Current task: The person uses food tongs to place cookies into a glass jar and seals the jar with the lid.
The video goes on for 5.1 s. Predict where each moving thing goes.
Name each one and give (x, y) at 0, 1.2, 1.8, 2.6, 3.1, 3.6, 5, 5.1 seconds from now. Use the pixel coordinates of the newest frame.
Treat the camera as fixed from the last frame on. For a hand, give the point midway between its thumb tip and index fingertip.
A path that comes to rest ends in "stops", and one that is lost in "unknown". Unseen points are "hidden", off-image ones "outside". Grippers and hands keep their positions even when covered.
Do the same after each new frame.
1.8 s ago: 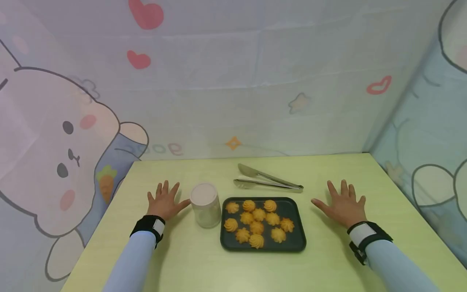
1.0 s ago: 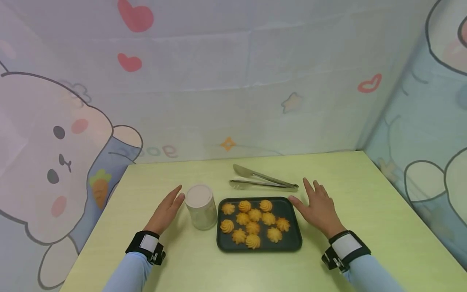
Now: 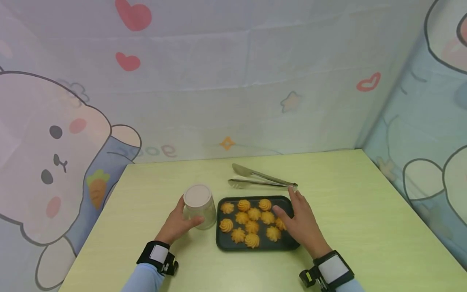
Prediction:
clear glass jar: (201, 210) (204, 200) (225, 201) (238, 213) (239, 215) stops
round white jar lid: (197, 196) (206, 187) (233, 194) (250, 211) (254, 214) stops
left hand: (205, 200) (214, 193) (232, 197) (245, 208) (246, 209) stops
right hand: (285, 193) (282, 195) (274, 193) (265, 194) (259, 198) (258, 200) stops

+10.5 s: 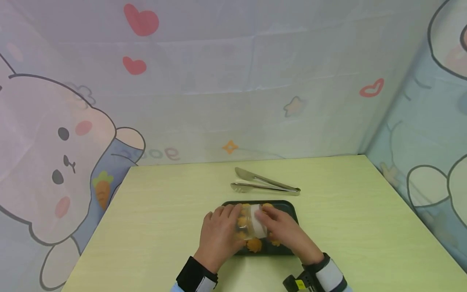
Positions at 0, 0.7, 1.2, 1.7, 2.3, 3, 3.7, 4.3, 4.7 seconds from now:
clear glass jar: (240, 222) (239, 223) (240, 222) (241, 222) (241, 221) (238, 217) (225, 204) (203, 203) (198, 208)
round white jar lid: (258, 221) (257, 219) (259, 221) (266, 218) (309, 204) (328, 217) (333, 219) (339, 222) (339, 222)
left hand: (248, 217) (248, 217) (248, 217) (247, 216) (246, 214) (242, 211) (231, 198) (211, 196) (208, 202)
right hand: (261, 203) (260, 206) (261, 204) (269, 202) (310, 194) (329, 211) (317, 204) (307, 206) (307, 204)

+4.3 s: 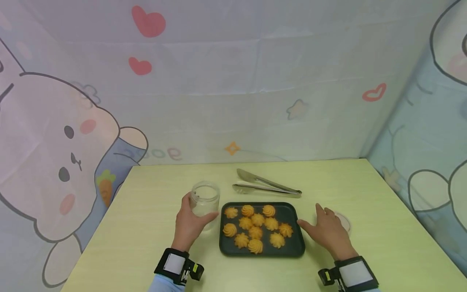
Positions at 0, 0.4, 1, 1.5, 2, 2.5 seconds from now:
left hand: (214, 197) (209, 202) (210, 204) (196, 219) stops
right hand: (309, 208) (308, 206) (308, 204) (304, 196) (295, 187) (283, 183)

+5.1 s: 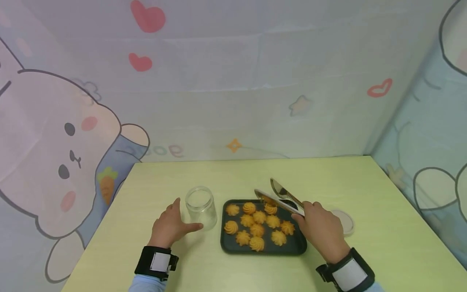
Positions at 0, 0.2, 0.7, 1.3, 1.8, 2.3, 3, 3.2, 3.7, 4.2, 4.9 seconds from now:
metal food tongs: (287, 203) (289, 210) (290, 214) (293, 215) (298, 217) (295, 222) (292, 221) (293, 220) (294, 221) (296, 222) (293, 218)
golden swirl cookie: (273, 221) (273, 221) (273, 221) (273, 221) (273, 221) (273, 221) (273, 221) (273, 221) (275, 218) (277, 218) (271, 209)
left hand: (199, 207) (202, 204) (209, 201) stops
right hand: (299, 208) (300, 215) (302, 221) (306, 222) (311, 226) (308, 233) (306, 231) (306, 230) (309, 231) (310, 231) (306, 225)

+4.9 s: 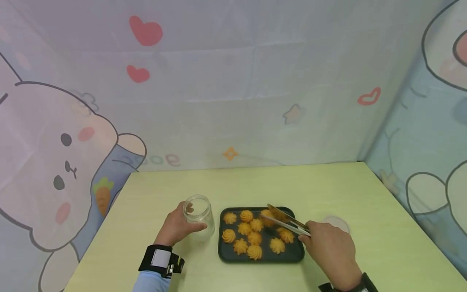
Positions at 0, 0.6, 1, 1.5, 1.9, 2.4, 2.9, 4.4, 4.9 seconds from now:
metal food tongs: (290, 224) (275, 212) (254, 204) (230, 203) (224, 206) (231, 202) (252, 199) (288, 217) (286, 218)
golden swirl cookie: (269, 216) (251, 206) (231, 199) (208, 200) (202, 205) (208, 224) stops
right hand: (303, 230) (289, 220) (271, 212) (250, 210) (244, 212) (251, 211) (268, 207) (299, 225) (297, 226)

